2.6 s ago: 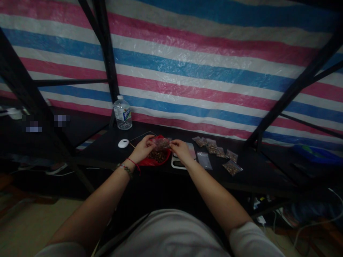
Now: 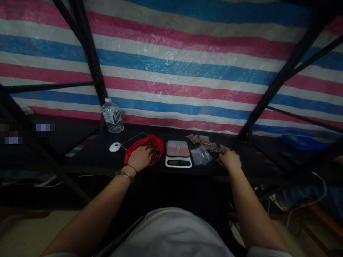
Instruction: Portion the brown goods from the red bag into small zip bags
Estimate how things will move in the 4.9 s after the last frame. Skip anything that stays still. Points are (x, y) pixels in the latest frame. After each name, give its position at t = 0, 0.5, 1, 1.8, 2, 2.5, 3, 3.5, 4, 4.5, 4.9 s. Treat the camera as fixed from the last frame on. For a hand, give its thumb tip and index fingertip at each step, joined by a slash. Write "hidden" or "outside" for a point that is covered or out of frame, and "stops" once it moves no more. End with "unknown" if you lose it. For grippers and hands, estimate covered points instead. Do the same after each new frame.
small clear zip bag: (222, 163) (226, 165) (182, 163) (179, 167) (175, 164) (173, 172) (170, 165) (164, 159) (153, 145) (147, 141) (146, 145)
left hand: (152, 154)/(153, 150) (151, 155)/(150, 153) (174, 163)/(175, 153) (170, 163)/(170, 154) (176, 170)/(172, 172) (177, 178)/(176, 180) (164, 162)/(162, 170) (158, 153)/(160, 158) (149, 144)/(149, 145) (144, 147)/(142, 142) (151, 152)/(140, 135)
right hand: (220, 154)/(224, 151) (227, 161)/(228, 162) (185, 151)/(182, 152) (180, 170)/(183, 172) (175, 168)/(181, 170) (172, 174)/(176, 178) (172, 167)/(178, 174) (169, 164)/(168, 158) (158, 146)/(159, 142) (154, 137)/(153, 137) (151, 136)/(149, 137)

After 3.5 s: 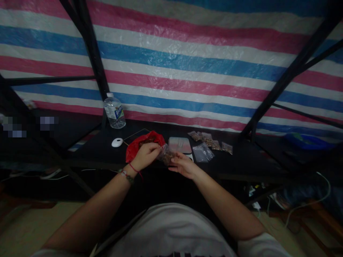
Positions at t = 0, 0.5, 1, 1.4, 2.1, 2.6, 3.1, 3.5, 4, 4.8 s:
small clear zip bag: (167, 156) (156, 141) (148, 137) (147, 141) (154, 137) (171, 147) (177, 163) (203, 148) (209, 151) (209, 151)
left hand: (161, 149)/(162, 154) (151, 140)/(151, 141) (146, 143)/(144, 138) (153, 148)/(142, 131) (154, 142)/(150, 132) (166, 151)/(163, 138) (172, 165)/(175, 151) (155, 150)/(158, 149) (147, 148)/(148, 147) (150, 149)/(151, 147)
right hand: (171, 160)/(170, 154) (160, 142)/(161, 138) (157, 133)/(155, 133) (153, 133)/(151, 133) (163, 135)/(164, 131) (176, 146)/(177, 145) (179, 163)/(177, 152) (205, 141)/(203, 137) (212, 148)/(215, 145) (207, 139)/(213, 140)

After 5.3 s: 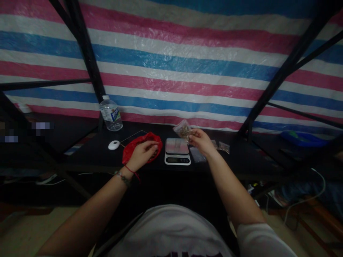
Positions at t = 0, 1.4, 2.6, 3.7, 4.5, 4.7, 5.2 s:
small clear zip bag: (183, 130) (169, 173) (168, 167) (165, 155) (150, 135) (144, 135) (139, 138)
left hand: (157, 146)/(158, 144) (173, 169)/(172, 173) (167, 167)/(167, 172) (155, 147)/(156, 147) (139, 146)/(140, 147) (136, 161)/(139, 158) (131, 150)/(140, 153)
right hand: (189, 137)/(190, 133) (167, 164)/(169, 172) (169, 166)/(170, 171) (171, 158)/(171, 154) (160, 136)/(159, 133) (157, 134)/(154, 130) (151, 129)/(147, 129)

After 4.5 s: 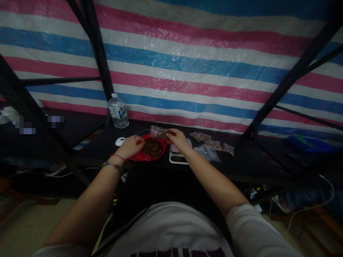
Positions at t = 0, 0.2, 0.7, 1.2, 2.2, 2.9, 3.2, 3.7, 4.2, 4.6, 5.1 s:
small clear zip bag: (160, 133) (153, 133) (148, 135) (154, 129) (214, 150) (210, 154) stops
small clear zip bag: (210, 142) (210, 142) (210, 142) (210, 142) (210, 142) (210, 142) (205, 139) (193, 131) (166, 158) (173, 165) (174, 166)
left hand: (145, 143)/(146, 144) (142, 158)/(145, 155) (137, 147)/(146, 150) (151, 149)/(155, 148) (153, 146)/(150, 146) (153, 147)/(151, 147) (153, 146)/(151, 145) (166, 147)/(168, 145) (170, 157)/(165, 161) (178, 163)/(175, 168) (175, 165)/(173, 170)
right hand: (166, 134)/(165, 131) (163, 132)/(160, 129) (157, 128)/(154, 127) (165, 126)/(164, 124) (209, 150)/(213, 143) (206, 141)/(212, 141) unknown

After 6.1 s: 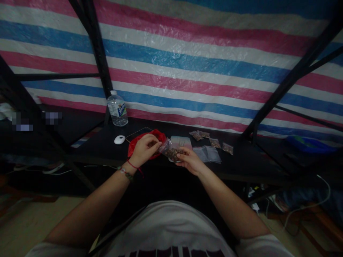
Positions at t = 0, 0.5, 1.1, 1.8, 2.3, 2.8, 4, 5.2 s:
small clear zip bag: (170, 151) (161, 135) (151, 131) (158, 134) (201, 137) (215, 153) (211, 152) (211, 152)
small clear zip bag: (228, 148) (228, 148) (228, 148) (228, 148) (228, 148) (228, 148) hidden (181, 163)
left hand: (162, 144)/(161, 145) (152, 136)/(154, 135) (149, 150)/(143, 143) (151, 145)/(151, 138) (145, 146)/(140, 146) (144, 143)/(145, 142) (158, 149)/(157, 146) (179, 164)/(176, 170)
right hand: (177, 156)/(176, 152) (167, 138)/(169, 135) (155, 126)/(152, 127) (163, 127)/(161, 126) (208, 137)/(207, 133) (220, 155)/(222, 155) unknown

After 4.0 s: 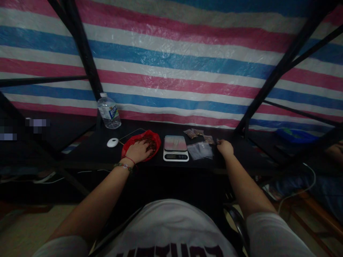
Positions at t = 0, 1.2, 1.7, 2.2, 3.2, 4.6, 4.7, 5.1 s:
small clear zip bag: hidden (170, 161) (169, 164) (168, 167) (165, 158) (146, 135) stops
left hand: (152, 150)/(152, 146) (173, 163)/(170, 169) (172, 164)/(171, 172) (170, 169)/(173, 172) (157, 152)/(159, 157) (147, 151)/(144, 148) (147, 151)/(144, 148) (146, 150)/(145, 141)

